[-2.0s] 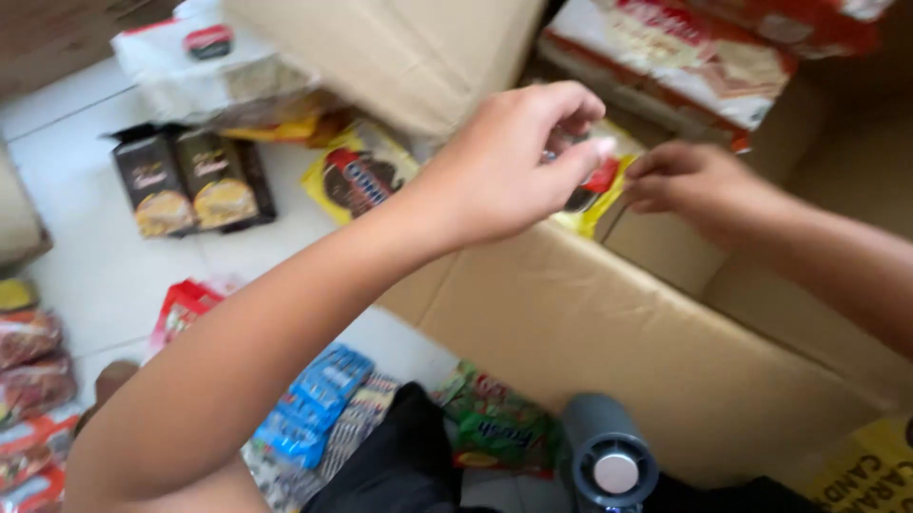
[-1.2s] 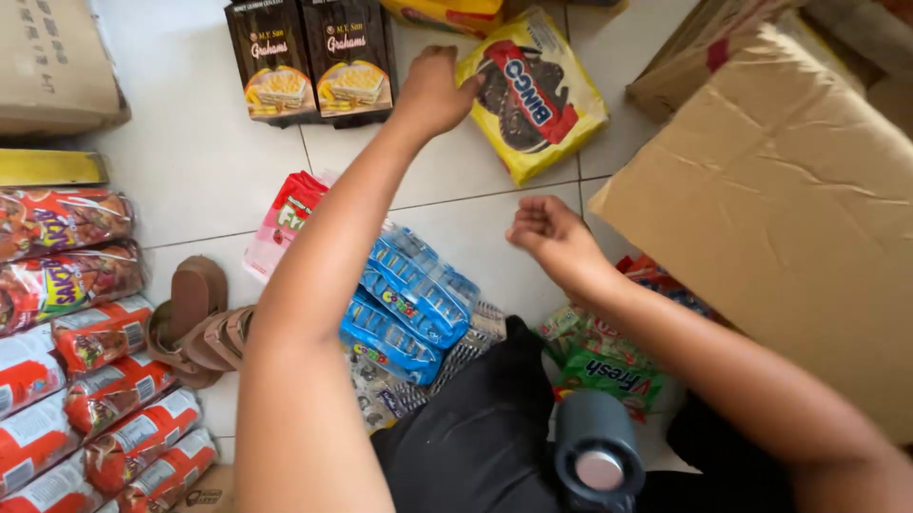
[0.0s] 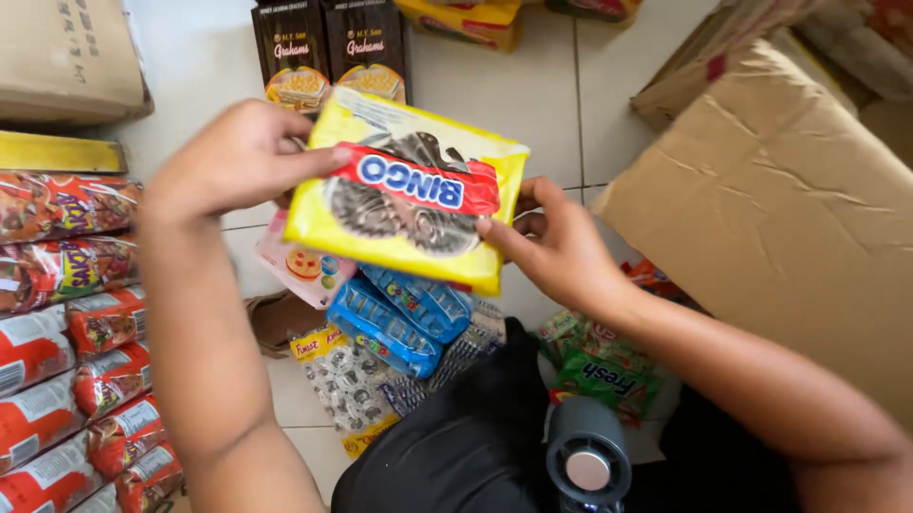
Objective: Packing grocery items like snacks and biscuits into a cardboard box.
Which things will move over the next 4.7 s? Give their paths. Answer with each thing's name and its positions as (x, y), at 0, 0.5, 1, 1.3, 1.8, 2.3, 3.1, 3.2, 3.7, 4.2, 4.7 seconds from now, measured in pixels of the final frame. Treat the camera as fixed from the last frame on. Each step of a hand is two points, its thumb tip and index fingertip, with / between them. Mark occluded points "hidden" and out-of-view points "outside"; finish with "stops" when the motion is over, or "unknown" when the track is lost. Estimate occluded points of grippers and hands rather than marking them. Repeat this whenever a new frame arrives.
yellow Bingo cookie pack: (409, 190) (843, 212) outside (848, 98) (789, 116) (793, 61) stops
blue Combi wafer pack: (425, 299) (425, 299) (425, 299) (425, 299) (425, 299) (425, 299) (379, 295) (384, 286) (392, 240) (393, 223) (403, 221)
navy and white striped candy bag: (471, 342) (471, 342) (471, 342) (471, 342) (471, 342) (471, 342) (471, 342) (471, 342) (471, 342) (416, 346) (435, 288)
left hand: (345, 161)/(324, 170) (740, 220)/(689, 185) outside (782, 52)/(770, 33) (774, 80)/(756, 63) (660, 139)/(667, 112) (340, 265)/(366, 227) (353, 262)/(373, 227) (368, 252)/(368, 216) (387, 272)/(362, 229) (462, 324)/(420, 280)
right hand: (487, 225)/(503, 202) outside outside (892, 175)/(905, 143) (825, 180)/(805, 160) (876, 151)/(870, 113) (396, 306)/(405, 240) (384, 311)/(391, 227) (416, 260)/(394, 191) (472, 330)/(418, 320) (490, 269)/(453, 252)

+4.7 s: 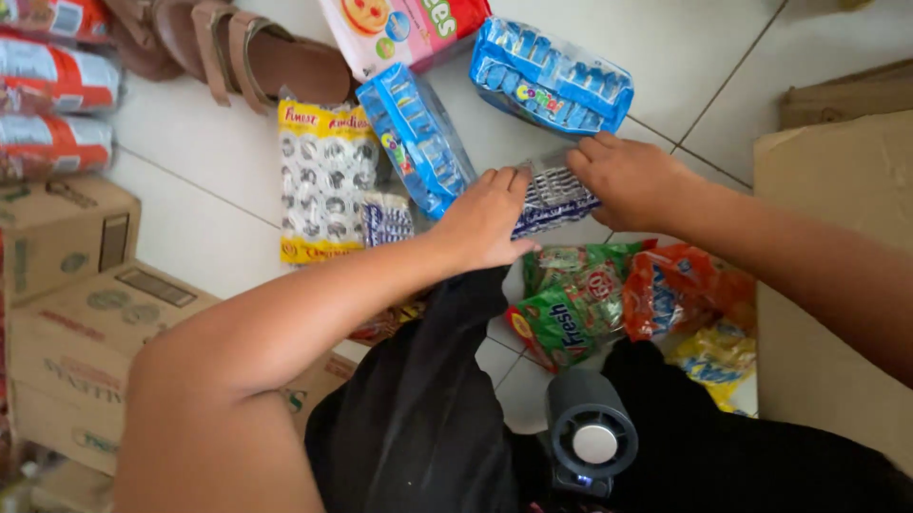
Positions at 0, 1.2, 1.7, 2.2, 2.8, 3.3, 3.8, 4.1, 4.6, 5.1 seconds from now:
navy and white striped candy bag: (553, 197) (634, 294) outside outside outside outside hidden hidden hidden hidden
navy and white striped candy bag: (387, 221) (387, 221) (387, 221) (387, 221) (387, 221) (387, 221) (387, 221) (387, 221) (453, 138) (486, 178)
left hand: (539, 247)/(527, 172) (599, 334)/(656, 253) outside unknown
right hand: (603, 212)/(581, 169) (688, 355)/(711, 278) outside outside outside outside outside outside (513, 195)/(472, 170) (470, 158)/(434, 150)

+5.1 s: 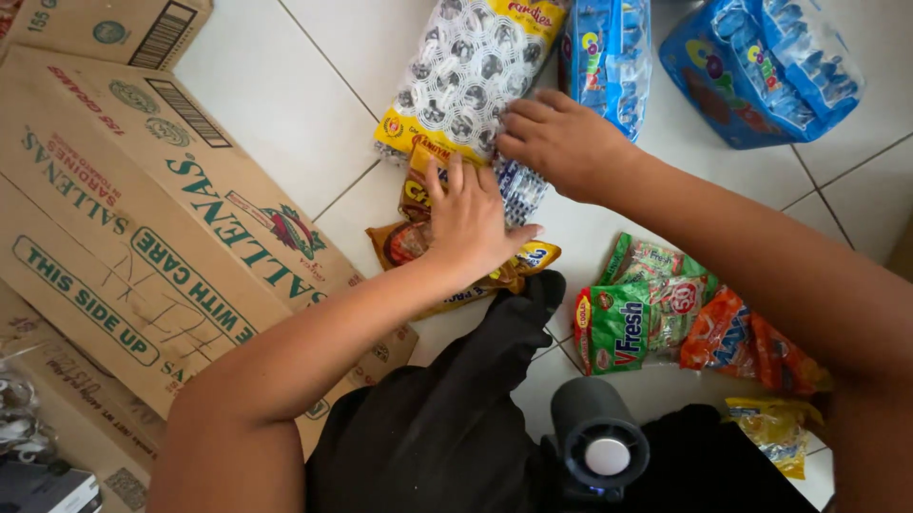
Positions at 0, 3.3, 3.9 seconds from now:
left hand: (537, 227)/(481, 179) outside outside
right hand: (539, 159)/(507, 138) outside (767, 234)/(798, 196)

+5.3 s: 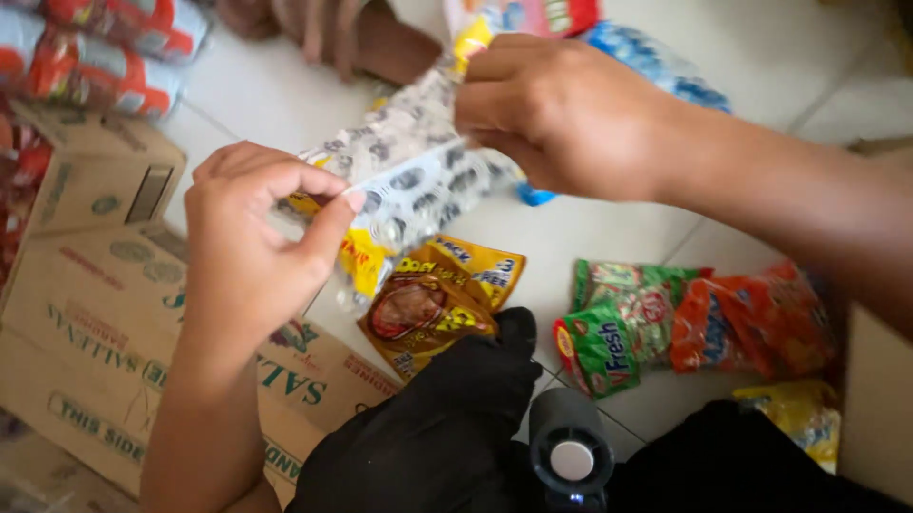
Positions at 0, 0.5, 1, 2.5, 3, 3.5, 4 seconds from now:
yellow-edged bag of black and white candies: (414, 168) outside outside (826, 420) outside stops
yellow-edged bag of black and white candies: hidden (387, 226) (387, 226) (387, 226) (387, 226) (387, 226) (377, 196)
left hand: (356, 195)/(340, 193) outside outside (785, 372)/(804, 371) outside (407, 174)/(384, 122) (383, 238)/(369, 230)
right hand: (479, 143)/(490, 132) outside unknown

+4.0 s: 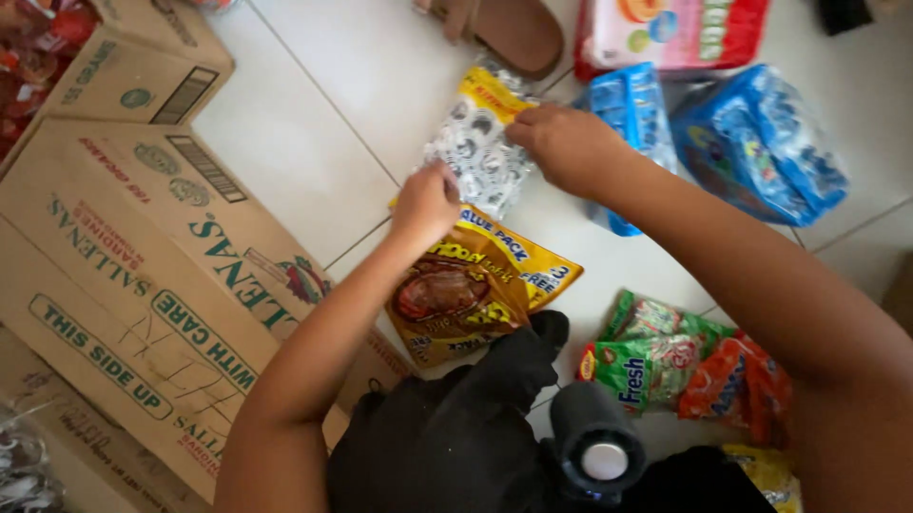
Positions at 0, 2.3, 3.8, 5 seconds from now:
blue Combi wafer pack: (631, 135) hidden hidden (593, 183)
yellow-edged bag of black and white candies: (478, 147) outside outside outside
left hand: (456, 191)/(443, 178) outside outside (562, 145)/(622, 133)
right hand: (535, 154)/(514, 140) outside outside (573, 243)/(628, 179)

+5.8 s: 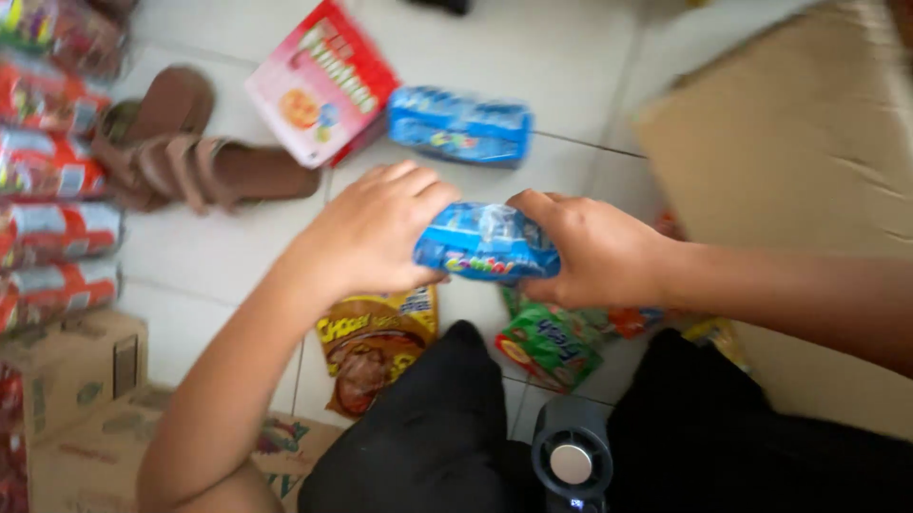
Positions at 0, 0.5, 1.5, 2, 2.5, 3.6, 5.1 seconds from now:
blue Combi wafer pack: (459, 125) (459, 125) (459, 125) (459, 125) hidden hidden (456, 184)
blue Combi wafer pack: (486, 242) outside outside outside outside (803, 193) hidden
left hand: (440, 281)/(452, 210) (841, 392)/outside outside unknown
right hand: (531, 291)/(515, 212) outside unknown

